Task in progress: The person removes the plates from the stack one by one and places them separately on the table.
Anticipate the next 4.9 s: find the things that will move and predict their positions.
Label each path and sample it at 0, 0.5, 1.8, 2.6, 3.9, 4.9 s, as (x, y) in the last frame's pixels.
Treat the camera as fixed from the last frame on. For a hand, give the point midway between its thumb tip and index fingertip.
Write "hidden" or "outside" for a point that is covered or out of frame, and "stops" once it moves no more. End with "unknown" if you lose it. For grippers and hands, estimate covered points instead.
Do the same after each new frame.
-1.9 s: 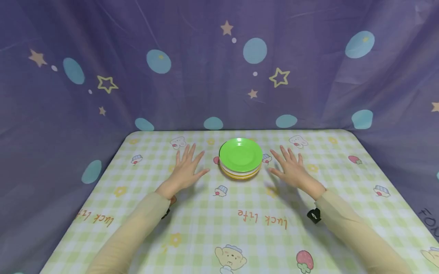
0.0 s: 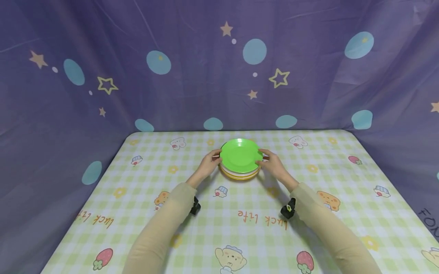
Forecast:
green plate: (241, 155) (242, 155) (255, 153) (279, 153) (290, 164) (290, 165)
right hand: (253, 155) (255, 155) (271, 152) (295, 154) (305, 162) (304, 163)

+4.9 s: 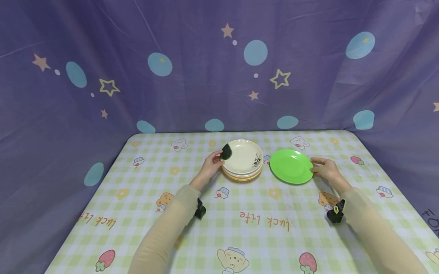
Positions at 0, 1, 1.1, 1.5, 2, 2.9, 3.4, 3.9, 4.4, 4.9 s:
cream plate with dark green pattern: (242, 156) (242, 156) (242, 156) (242, 156) (242, 156) (242, 157) (243, 156) (244, 157) (247, 156) (253, 153)
right hand: (306, 163) (276, 153) (273, 153) (264, 153) (261, 153) (256, 154) (257, 155) (259, 155) (262, 154) (269, 151)

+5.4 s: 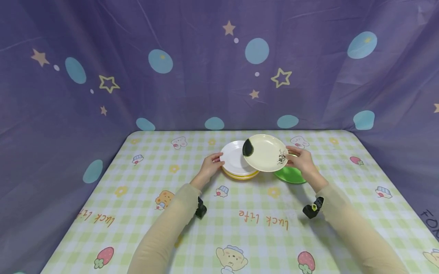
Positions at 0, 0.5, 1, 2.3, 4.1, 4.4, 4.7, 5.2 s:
cream plate with dark green pattern: (265, 153) (280, 154) (292, 157) (327, 163) (342, 166) stops
right hand: (282, 151) (293, 153) (307, 155) (344, 166) (360, 172) (358, 171) (360, 173) (359, 167)

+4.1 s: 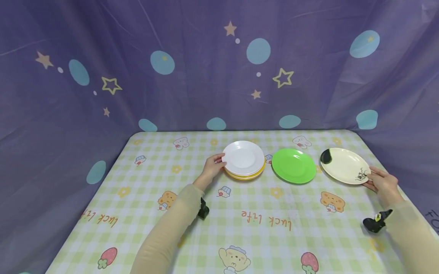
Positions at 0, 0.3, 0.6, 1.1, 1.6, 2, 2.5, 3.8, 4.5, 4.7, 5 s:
right hand: (363, 172) (362, 171) (363, 173) (362, 167) (343, 161) (314, 158) (283, 157) (259, 156) stops

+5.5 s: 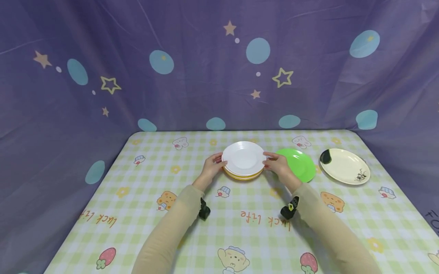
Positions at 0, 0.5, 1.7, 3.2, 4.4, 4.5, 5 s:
white plate: (245, 158) (248, 159) (258, 167) (283, 191) (303, 211) (303, 212) (307, 214)
right hand: (259, 158) (263, 157) (274, 162) (294, 176) (304, 188) (304, 189) (308, 190)

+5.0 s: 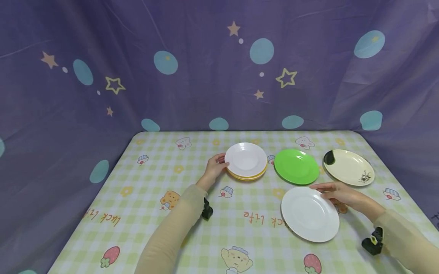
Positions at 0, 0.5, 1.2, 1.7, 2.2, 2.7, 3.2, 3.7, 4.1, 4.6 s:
right hand: (311, 191) (312, 192) (306, 182) (287, 171) (274, 163) (266, 158) (263, 157) stops

